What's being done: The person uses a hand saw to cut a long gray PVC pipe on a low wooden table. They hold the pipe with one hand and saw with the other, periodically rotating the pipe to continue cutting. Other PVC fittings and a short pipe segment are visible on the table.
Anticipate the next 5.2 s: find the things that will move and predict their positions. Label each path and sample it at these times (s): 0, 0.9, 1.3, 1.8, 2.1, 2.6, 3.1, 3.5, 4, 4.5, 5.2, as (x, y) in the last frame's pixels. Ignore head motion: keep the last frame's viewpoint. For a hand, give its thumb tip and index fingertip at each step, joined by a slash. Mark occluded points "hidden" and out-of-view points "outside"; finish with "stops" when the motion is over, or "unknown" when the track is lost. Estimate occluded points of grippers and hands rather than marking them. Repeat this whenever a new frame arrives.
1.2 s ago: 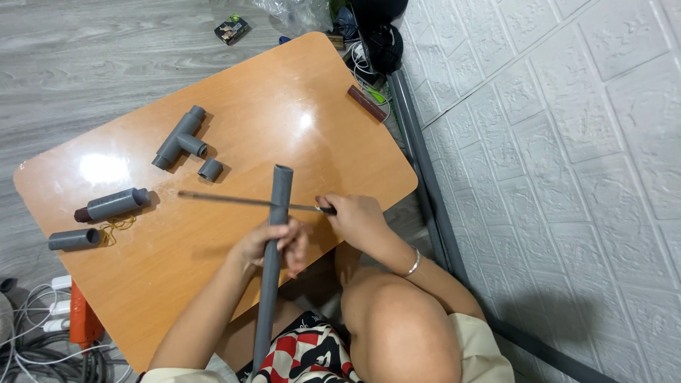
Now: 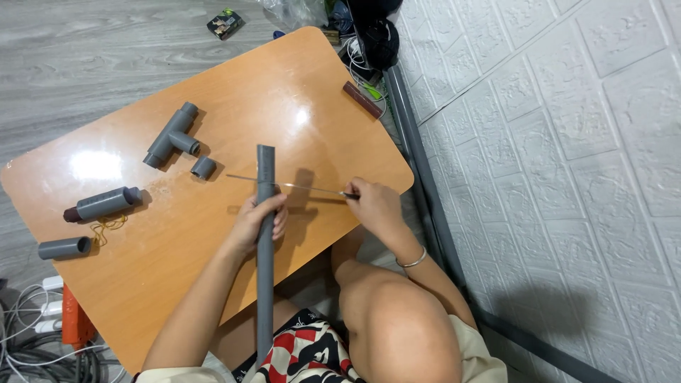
long gray PVC pipe: (265, 259) (265, 256) (256, 255) (266, 254) (281, 269) (261, 258) (270, 256) (267, 254) (270, 254) (270, 261) (285, 266)
thin hand saw blade with black handle: (296, 186) (292, 176) (304, 176) (308, 176) (276, 183) (301, 178) (292, 175) (305, 179) (311, 179) (269, 174) (284, 184)
left hand: (283, 193)/(277, 203) (286, 210)/(282, 215) (276, 201)/(265, 213) (285, 204)/(275, 208) (311, 229)/(302, 232) (288, 208)/(280, 212) (295, 212)/(279, 214) (292, 209)/(275, 214) (292, 213)/(273, 217) (297, 223)/(283, 224) (317, 228)/(306, 233)
right hand: (347, 186)/(359, 202) (365, 199)/(358, 189) (363, 189)/(373, 203) (365, 198)/(380, 209) (330, 209)/(341, 211) (372, 199)/(359, 206) (348, 189)/(346, 194) (361, 195)/(353, 193) (378, 199)/(367, 186) (338, 197)/(326, 183) (352, 184)/(353, 213)

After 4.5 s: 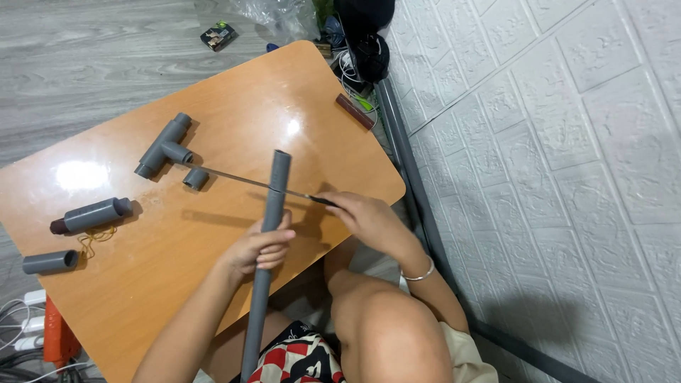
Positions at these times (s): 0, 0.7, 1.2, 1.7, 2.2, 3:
long gray PVC pipe: (263, 271) (278, 277) (258, 266) (259, 265) (260, 265) (267, 267)
thin hand saw blade with black handle: (263, 185) (277, 195) (302, 188) (307, 190) (279, 180) (302, 186)
left hand: (290, 233)/(276, 234) (310, 238)/(299, 243) (283, 215)/(275, 223) (278, 213)/(265, 224) (284, 215)/(276, 223) (282, 218)/(278, 219)
right hand: (331, 208)/(319, 194) (344, 195)/(345, 223) (368, 192)/(359, 211) (373, 182)/(378, 218) (345, 180)/(341, 202) (368, 183)/(378, 209)

